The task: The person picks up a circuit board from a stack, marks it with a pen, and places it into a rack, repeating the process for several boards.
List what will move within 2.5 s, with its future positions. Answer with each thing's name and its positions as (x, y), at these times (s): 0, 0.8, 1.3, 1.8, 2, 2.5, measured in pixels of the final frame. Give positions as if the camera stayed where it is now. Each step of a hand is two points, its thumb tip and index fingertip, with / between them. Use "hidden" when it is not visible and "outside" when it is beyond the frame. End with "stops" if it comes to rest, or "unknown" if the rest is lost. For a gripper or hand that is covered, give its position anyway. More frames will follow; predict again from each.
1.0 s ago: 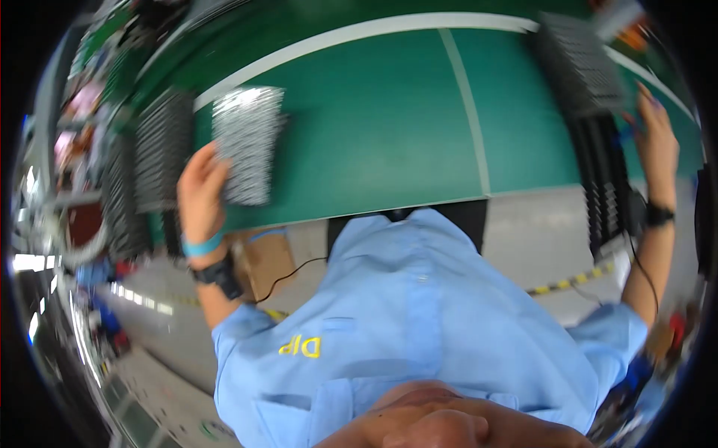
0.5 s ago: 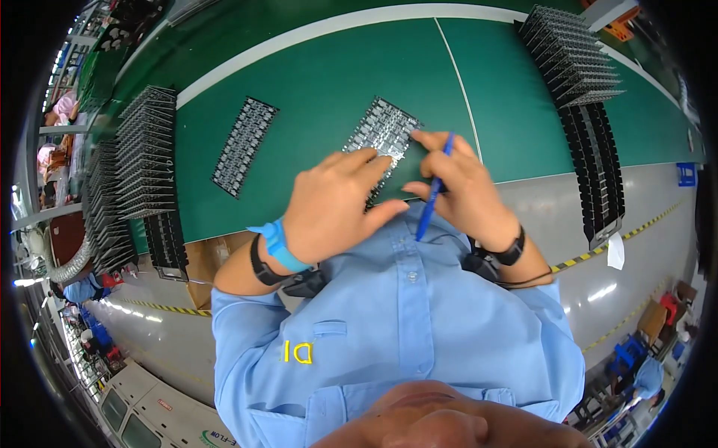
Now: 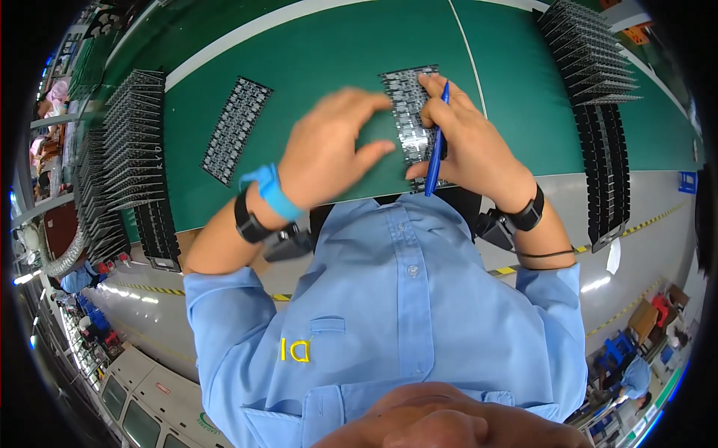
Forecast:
blue marker pen: (438, 140) (451, 83) (449, 79) (445, 80) (455, 59) (455, 89)
left hand: (386, 152)/(385, 104) (383, 117)/(372, 81) unknown
right hand: (410, 170)/(431, 123) (392, 78)/(410, 75) (394, 75)/(417, 79) (392, 74)/(416, 79) (401, 61)/(428, 67) (397, 83)/(422, 89)

